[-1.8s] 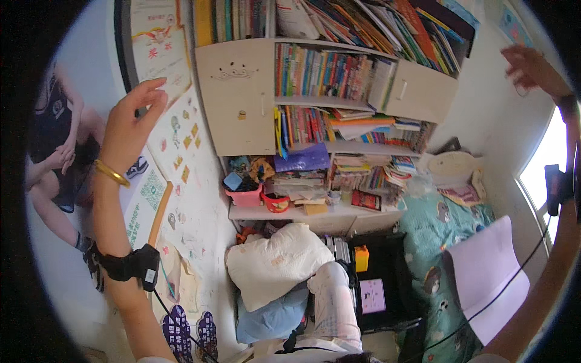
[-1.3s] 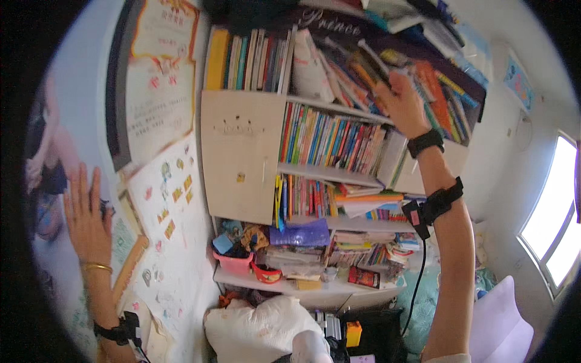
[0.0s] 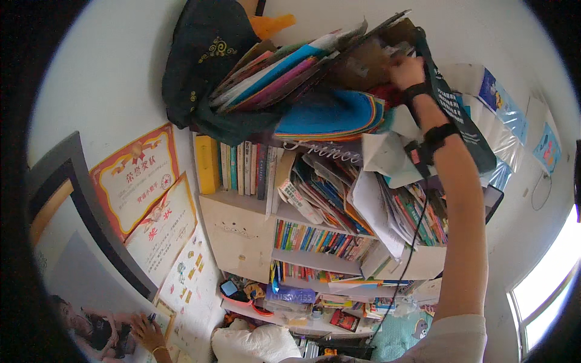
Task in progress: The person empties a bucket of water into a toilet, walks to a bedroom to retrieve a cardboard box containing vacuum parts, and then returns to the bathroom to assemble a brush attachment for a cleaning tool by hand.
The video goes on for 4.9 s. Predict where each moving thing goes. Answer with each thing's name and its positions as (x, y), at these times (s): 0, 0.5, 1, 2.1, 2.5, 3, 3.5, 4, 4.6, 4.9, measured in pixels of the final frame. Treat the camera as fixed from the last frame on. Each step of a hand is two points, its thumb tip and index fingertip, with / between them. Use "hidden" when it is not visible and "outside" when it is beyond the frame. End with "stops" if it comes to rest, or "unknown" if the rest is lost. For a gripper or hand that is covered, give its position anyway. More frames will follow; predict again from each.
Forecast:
brown cardboard box: (374, 60) (422, 67) (458, 199) outside outside hidden hidden hidden (88, 337) (87, 330)
clear packet with orange and white tool: hidden hidden hidden outside outside hidden hidden hidden (91, 333) (90, 327)
gray-blue brush holder: hidden hidden hidden outside outside hidden hidden hidden (87, 338) (86, 330)
flat gray silicone brush head: hidden hidden hidden outside outside outside hidden hidden (84, 330) (82, 323)
round dark bristle brush head: hidden hidden hidden outside outside hidden hidden hidden (85, 336) (83, 329)
white rounded brush attachment: hidden hidden hidden outside outside hidden hidden hidden (90, 346) (89, 340)
left hand: (154, 325)/(139, 313) (148, 324)/(134, 311) (149, 322)/(135, 309) outside outside unknown
right hand: (383, 68)/(392, 60) (480, 68)/(473, 64) (525, 271)/(536, 256) outside unknown

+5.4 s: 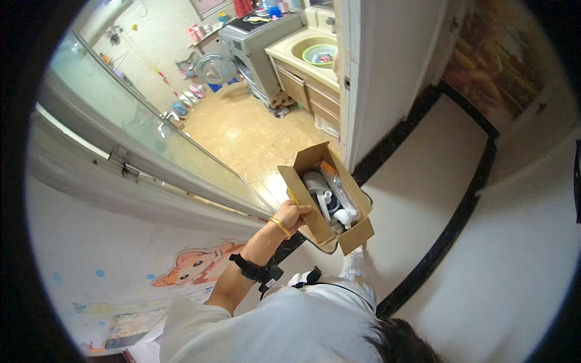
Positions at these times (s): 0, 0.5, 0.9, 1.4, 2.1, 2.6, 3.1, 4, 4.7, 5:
brown cardboard box: (327, 198) (281, 150) (248, 91) (254, 32) (260, 26) (260, 26) (260, 26) (257, 28) (250, 23) (247, 18)
frosted glass door: (145, 127) (145, 127) (145, 127) (151, 155) (193, 182) hidden hidden hidden (236, 22) (236, 22)
clear packet with orange and white tool: (339, 189) (284, 118) (255, 83) (258, 29) (264, 24) (264, 24) (263, 22) (276, 28) stops
gray-blue brush holder: (325, 200) (285, 149) (250, 90) (252, 31) (259, 25) (259, 25) (259, 25) (259, 29) (256, 29) (253, 21)
flat gray silicone brush head: (316, 186) (273, 142) (240, 89) (246, 32) (253, 24) (253, 24) (253, 24) (253, 28) (250, 30) (248, 21)
round dark bristle brush head: (328, 197) (284, 143) (248, 85) (252, 29) (257, 22) (257, 22) (257, 22) (257, 26) (255, 27) (254, 18)
white rounded brush attachment: (343, 217) (300, 154) (261, 88) (263, 30) (264, 23) hidden hidden (264, 27) hidden hidden
left hand: (312, 208)/(314, 205) (268, 151)/(270, 151) (236, 93)/(238, 94) (195, 107)/(187, 104) (168, 136)/(162, 143) (195, 129)/(194, 134) (232, 31)/(230, 24) (249, 33)/(248, 30) (242, 30)/(241, 27) (241, 26)/(236, 21)
right hand: (420, 316)/(426, 311) (310, 151)/(315, 153) (276, 85)/(275, 88) (274, 23)/(273, 24) (275, 14)/(278, 11) (256, 20)/(256, 21) (265, 21)/(266, 20) (268, 13)/(270, 13) (253, 28)/(256, 26) (251, 18)/(253, 17)

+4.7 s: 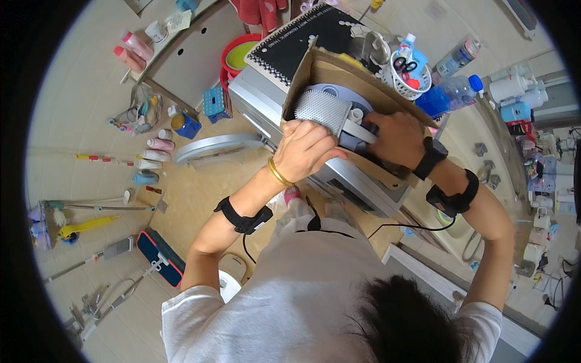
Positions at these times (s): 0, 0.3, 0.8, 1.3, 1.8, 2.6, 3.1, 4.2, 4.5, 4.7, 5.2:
brown cardboard box: (356, 113) (346, 88) (299, 74) (304, 56) (319, 61) (321, 41) (313, 56) stops
gray-blue brush holder: (345, 111) (347, 86) (395, 79) (373, 150) (379, 136) stops
flat gray silicone brush head: (325, 111) (327, 81) (426, 57) (378, 158) (372, 141) (372, 141) (372, 141) (366, 177) (389, 199) (385, 191) (374, 184)
round dark bristle brush head: (357, 116) (365, 83) hidden hidden hidden (399, 150) stops
clear plastic sleeve: hidden hidden hidden (347, 71) (350, 59) (371, 179) (445, 200) (439, 182) (442, 182) (429, 177) (407, 154)
white handle rod: hidden hidden hidden (351, 68) (362, 107) (376, 176) (451, 198) (444, 183) (449, 176) (436, 170) (415, 154)
white handle rod: hidden hidden hidden (341, 66) (351, 107) (365, 180) (442, 198) (435, 178) (438, 178) (426, 168) (403, 158)
left hand: (340, 159)/(333, 146) (331, 136)/(305, 112) (306, 110)/(296, 90) (288, 87)/(285, 79) (304, 101)/(305, 94) (316, 63)/(304, 57) (345, 97)/(340, 64) (370, 137)/(374, 127) (436, 181)/(429, 172) (432, 168)/(421, 168) (421, 137)/(412, 130)
right hand: (372, 143)/(372, 124) (387, 119)/(384, 104) (462, 128)/(459, 104) (410, 182)/(413, 164) (349, 90)/(355, 76) (379, 201)/(381, 188) (447, 204)/(443, 196) (442, 180)/(444, 173) (448, 187)/(447, 169) (440, 184)/(437, 162) (433, 175)/(408, 161)

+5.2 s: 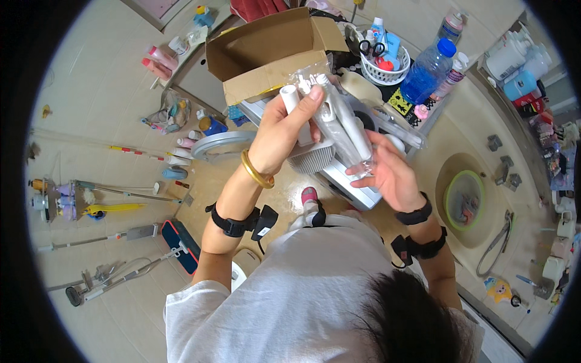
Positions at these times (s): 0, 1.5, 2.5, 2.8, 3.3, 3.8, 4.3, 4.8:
flat gray silicone brush head: (310, 152) (288, 136) (306, 101) (309, 95) (304, 92) (305, 94) (305, 89) (296, 90)
clear plastic sleeve: (336, 118) (303, 138) (320, 83) (320, 78) (318, 78) (323, 79) (313, 63) (308, 53)
white handle rod: (347, 118) hidden (328, 79) (349, 57) (357, 74) (366, 95) (359, 70) (368, 58)
white handle rod: (330, 123) hidden (315, 83) (321, 78) (320, 80) (326, 83) (319, 65) (360, 50)
left hand: (318, 90)/(330, 91) (298, 129)/(295, 128) (271, 41)/(284, 54) (279, 39)/(293, 51) (292, 39)/(305, 47) (302, 44)/(314, 53) (280, 36)/(286, 45) (272, 32)/(279, 41)
right hand: (384, 144)/(360, 134) (311, 123)/(315, 119) (380, 82)/(379, 67) (351, 40)/(342, 37) (332, 82)/(328, 68) (345, 94)/(345, 90) (338, 81)/(343, 71) (348, 59)/(345, 53)

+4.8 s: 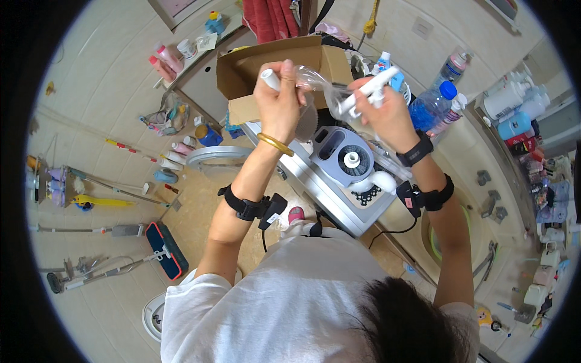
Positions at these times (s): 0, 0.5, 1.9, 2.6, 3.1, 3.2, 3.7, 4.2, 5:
clear packet with orange and white tool: (390, 162) (390, 162) (390, 162) (390, 162) (390, 162) (390, 162) (384, 154) (407, 136) (395, 143)
flat gray silicone brush head: (303, 120) (264, 147) (299, 150) (278, 173) (264, 174) (261, 174) (266, 179) (267, 185) (262, 185)
round dark bristle brush head: (353, 160) (353, 160) (355, 153) (403, 133) (390, 128) (392, 128) stops
clear plastic sleeve: (320, 86) (306, 106) (314, 125) stops
white handle rod: (374, 98) (423, 136) (370, 144) (427, 129) (413, 142) (413, 145) (406, 164) (427, 170) (431, 169)
white handle rod: (368, 89) (418, 111) (357, 150) (416, 132) (406, 139) stops
left hand: (290, 63)/(295, 71) (261, 102)/(258, 102) (316, 149)/(311, 131) (291, 137)/(288, 118) (279, 141)/(271, 136) (280, 143)/(270, 136) (279, 145)/(265, 126) (273, 147)/(265, 129) (284, 151)/(278, 154)
right hand: (356, 97)/(354, 90) (421, 103)/(411, 105) (362, 151)/(361, 140) (414, 130)/(420, 124) (405, 146)/(412, 139) (404, 150)/(410, 142) (400, 168)/(404, 162) (420, 156)/(422, 158) (414, 167)/(413, 165)

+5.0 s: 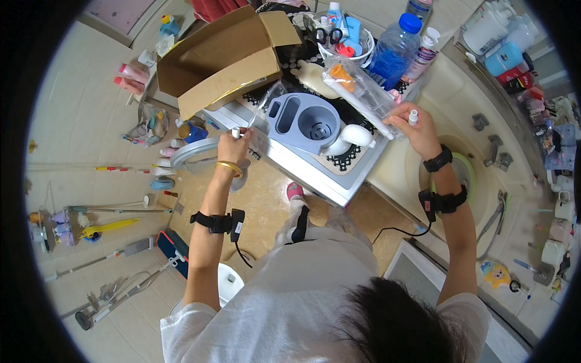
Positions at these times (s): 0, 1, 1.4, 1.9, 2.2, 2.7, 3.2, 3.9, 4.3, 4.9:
flat gray silicone brush head: (238, 171) (252, 172) (274, 154) (248, 154) (247, 158) (244, 174) (247, 171) (242, 170) (239, 171) (247, 165)
white handle rod: (413, 118) (418, 124) (375, 134) (334, 174) (338, 170) (336, 182) (337, 184) (332, 187) (320, 183) (335, 179)
left hand: (251, 131)/(248, 135) (203, 122)/(222, 126) (295, 162)/(299, 147) (317, 178)/(320, 162) (320, 176)/(321, 163) (313, 189)/(311, 178) (317, 189)/(313, 180) (308, 190)/(306, 179) (302, 188)/(303, 176) (306, 185)/(308, 171)
right hand: (392, 119)/(392, 117) (418, 100)/(403, 87) (378, 151)/(369, 134) (344, 182)/(341, 169) (345, 179)/(348, 170) (342, 191)/(340, 179) (343, 191)/(349, 181) (341, 198)/(346, 181) (340, 192)/(345, 178) (346, 190)/(353, 174)

